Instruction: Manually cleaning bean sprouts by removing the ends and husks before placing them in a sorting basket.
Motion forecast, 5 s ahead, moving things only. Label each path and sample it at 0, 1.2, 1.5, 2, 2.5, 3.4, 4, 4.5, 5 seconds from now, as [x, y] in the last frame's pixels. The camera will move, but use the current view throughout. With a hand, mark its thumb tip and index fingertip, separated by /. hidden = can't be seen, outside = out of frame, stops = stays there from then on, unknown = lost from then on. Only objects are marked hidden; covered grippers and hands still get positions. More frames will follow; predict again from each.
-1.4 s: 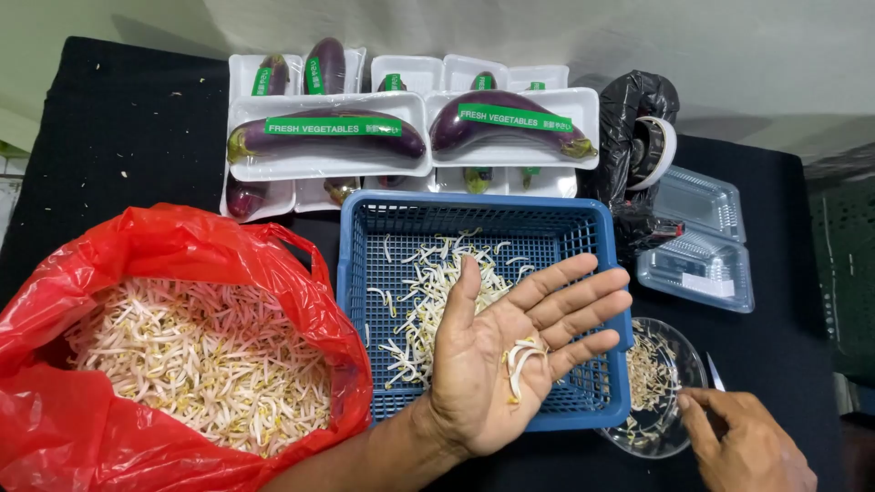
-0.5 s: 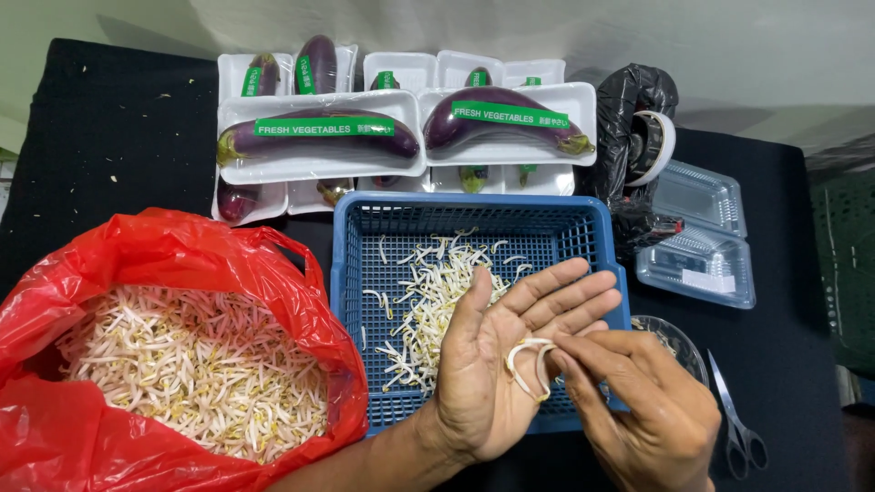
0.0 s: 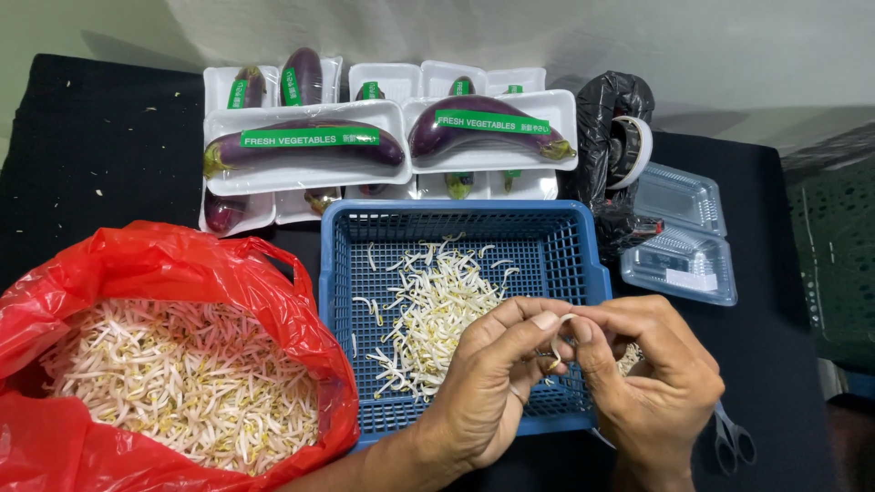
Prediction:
small bunch of bean sprouts: [552, 358] [523, 375] [516, 379] [503, 373] [498, 362] [500, 363] [502, 364] [501, 367] [506, 355]
left hand: [554, 319]/[569, 316] [559, 321]/[567, 339] [526, 297]/[576, 327] [443, 281]/[564, 278] [444, 283]/[535, 261] [563, 331]/[558, 325] [442, 268]/[560, 271] [417, 277]/[533, 249] [446, 271]/[547, 263]
right hand: [574, 317]/[578, 315] [579, 371]/[586, 321] [567, 321]/[572, 320] [608, 283]/[615, 262] [527, 348]/[533, 337] [568, 322]/[577, 333] [687, 401]/[681, 379] [524, 413]/[537, 381] [535, 388]/[534, 375]

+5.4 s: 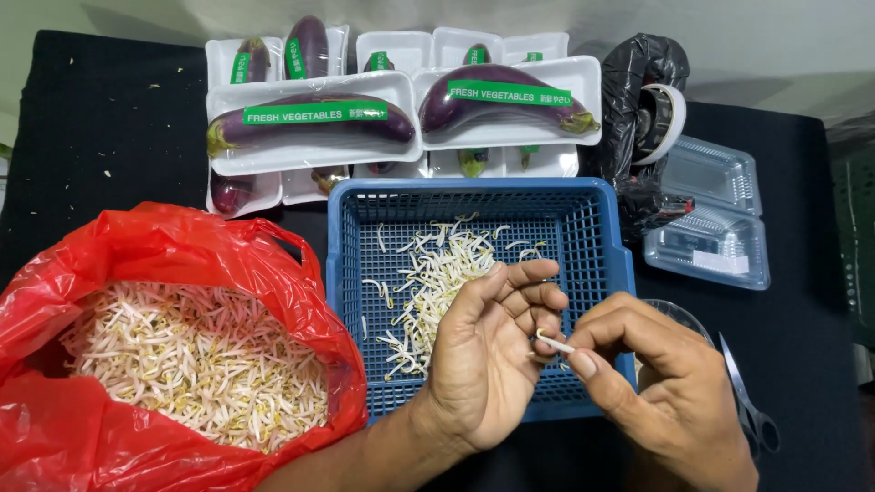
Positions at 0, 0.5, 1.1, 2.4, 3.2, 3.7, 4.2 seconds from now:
bean sprout: [555, 343] [563, 309] hidden hidden hidden hidden hidden
left hand: [501, 269]/[552, 269] [571, 322]/[569, 295] [478, 262]/[544, 272] [598, 346]/[593, 334] [322, 375]/[347, 350] [314, 359]/[304, 353] [268, 362]/[276, 367]
right hand: [570, 358]/[569, 358] [577, 315]/[576, 325] [682, 350]/[674, 366] [613, 344]/[615, 349] unknown

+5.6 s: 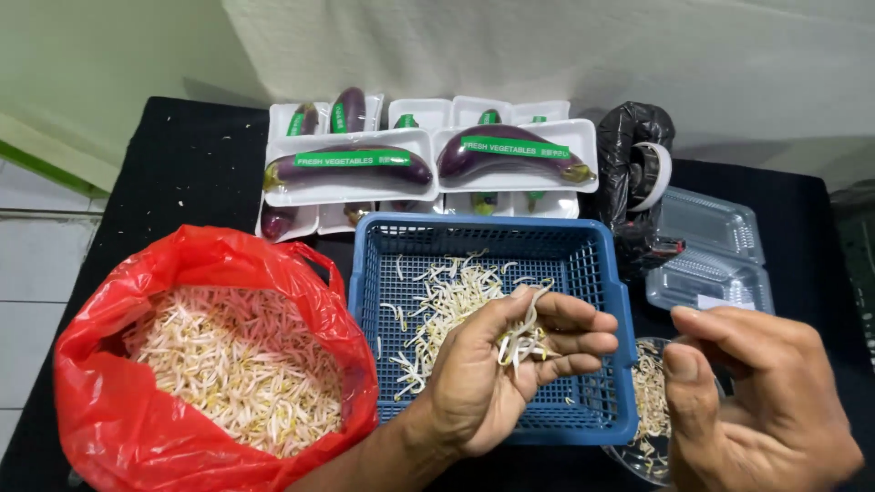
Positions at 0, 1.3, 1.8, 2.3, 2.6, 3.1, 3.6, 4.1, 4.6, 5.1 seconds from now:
handful of bean sprouts: [522, 336] [514, 331] [502, 324] [506, 326] [503, 320] [505, 325] [517, 342] [526, 350] [535, 368] [532, 365]
bean sprout: hidden [534, 303] [543, 288] [560, 280] [544, 294] [539, 306] hidden hidden hidden hidden
left hand: [529, 287]/[591, 316] [509, 288]/[561, 304] [506, 284]/[552, 284] [499, 284]/[555, 282] [553, 310]/[562, 287] [561, 315]/[556, 310] [496, 284]/[565, 302] [493, 281]/[595, 298] [516, 294]/[610, 316] [529, 307]/[589, 324]
right hand: [666, 340]/[667, 317] [556, 310]/[565, 293] [568, 298]/[577, 295] [588, 282]/[589, 304] [569, 293]/[572, 313] [561, 304]/[565, 314] [680, 365]/[678, 383] [681, 388]/[684, 383] [575, 354]/[559, 346] [609, 359]/[605, 359]

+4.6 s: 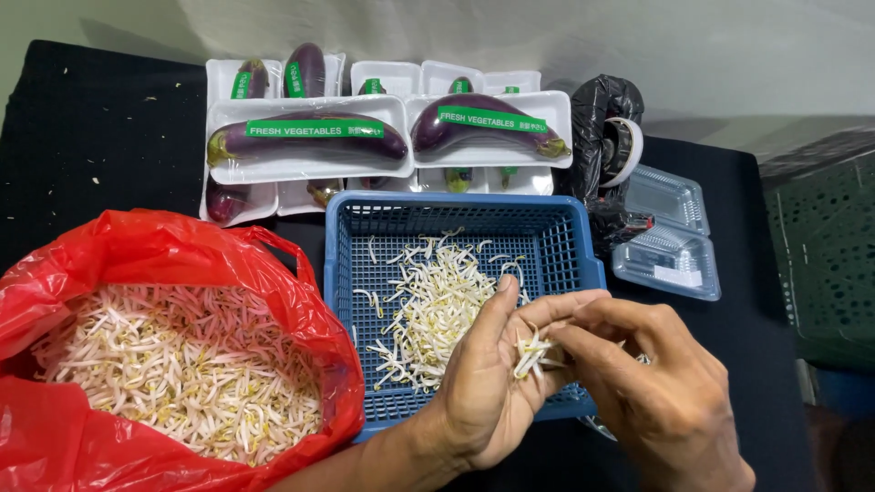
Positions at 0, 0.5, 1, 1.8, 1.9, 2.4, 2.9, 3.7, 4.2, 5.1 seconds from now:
handful of bean sprouts: [530, 353] [526, 349] [523, 339] [514, 335] [509, 332] [530, 349] [520, 349] [511, 336] stops
bean sprout: hidden [590, 344] [576, 325] hidden hidden hidden hidden hidden hidden hidden
bean sprout: hidden hidden hidden hidden hidden hidden [537, 361] [552, 300] [532, 279] hidden
left hand: [511, 278]/[602, 297] [523, 290]/[582, 305] [590, 330]/[593, 317] [520, 274]/[536, 293] [509, 268]/[531, 292] [496, 268]/[594, 283] [491, 267]/[578, 283] [561, 312]/[561, 311] [542, 296]/[547, 298] [442, 253]/[556, 247]
right hand: [574, 338]/[561, 331] [611, 342]/[605, 341] [596, 327]/[591, 336] [660, 351]/[644, 383] [676, 374]/[662, 401] [594, 385]/[601, 358] [549, 361]/[549, 334] [576, 319]/[576, 323] [583, 323]/[582, 327] [545, 378]/[560, 342]

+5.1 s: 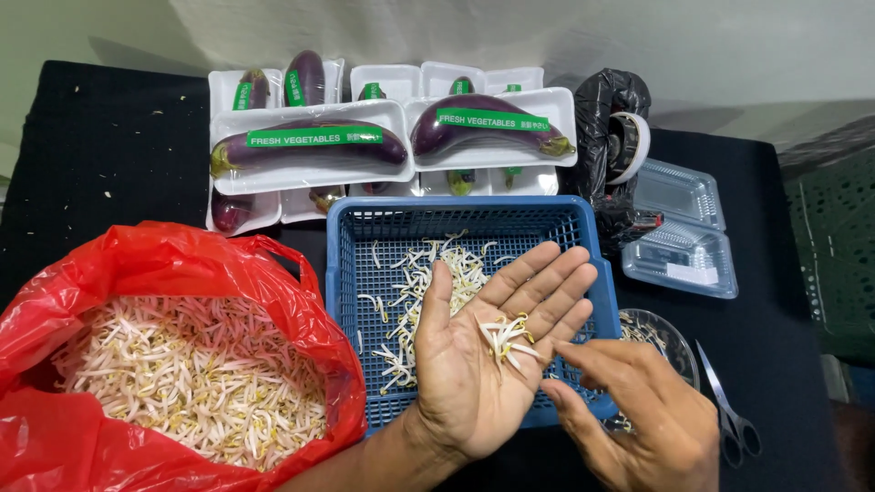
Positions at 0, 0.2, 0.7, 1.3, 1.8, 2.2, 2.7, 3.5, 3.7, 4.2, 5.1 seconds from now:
bean sprout: [524, 350] [516, 343] [533, 340] [552, 305] [548, 298] hidden hidden hidden hidden hidden hidden
bean sprout: hidden hidden hidden hidden hidden hidden hidden [530, 326] [572, 316] [590, 308] hidden
left hand: [439, 259]/[555, 250] [441, 259]/[546, 244] [467, 262]/[535, 260] [572, 320]/[572, 307] [567, 314]/[562, 314] [504, 272]/[546, 295] [442, 259]/[546, 248] [455, 273]/[536, 253] [524, 300]/[563, 288] [582, 327]/[579, 318] [449, 266]/[567, 269]
right hand: [546, 385]/[561, 349] [531, 351]/[534, 335] [554, 348]/[559, 349] [575, 311]/[582, 316] [575, 316]/[577, 326] [657, 326]/[642, 351] [690, 359]/[688, 365] [544, 347]/[543, 351] [586, 336]/[585, 345] [590, 325]/[583, 326] [668, 367]/[670, 378]

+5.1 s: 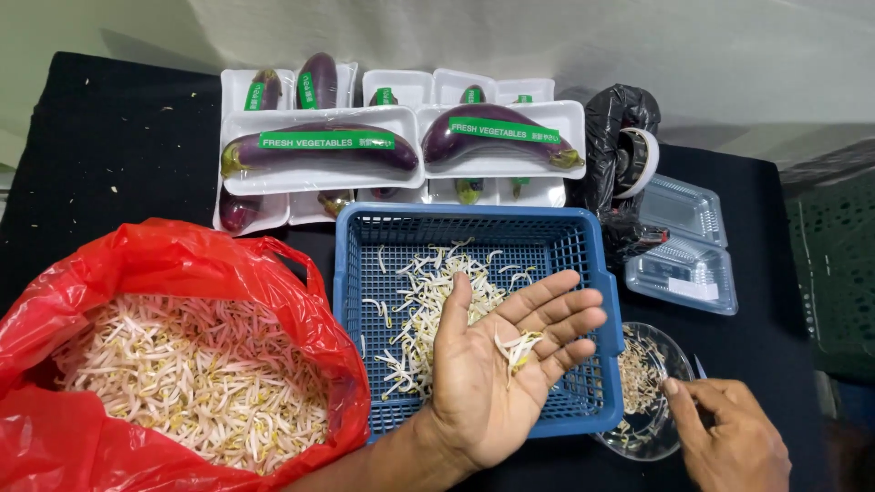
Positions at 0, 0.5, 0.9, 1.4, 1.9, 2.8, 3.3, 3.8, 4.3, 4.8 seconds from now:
handful of bean sprouts: [517, 348] [537, 362] [534, 359] [536, 359] [524, 359] [527, 355] [524, 356] [537, 365] [522, 357] [525, 348]
bean sprout: hidden hidden hidden hidden [598, 372] [570, 327] hidden hidden hidden hidden
left hand: [458, 274]/[575, 281] [467, 276]/[590, 271] [470, 275]/[585, 269] [476, 275]/[584, 273] [543, 315]/[581, 316] [578, 335]/[573, 333] [472, 274]/[588, 284] [465, 278]/[592, 274] [507, 287]/[584, 293] [593, 345]/[585, 341]
right hand: [668, 380]/[669, 391] [572, 378]/[587, 341] [558, 368]/[568, 345] [562, 384]/[551, 363] [618, 376]/[620, 371] [603, 337]/[597, 351] [685, 392]/[683, 377] [554, 402]/[556, 379] [583, 363]/[580, 361] [601, 334]/[599, 343]

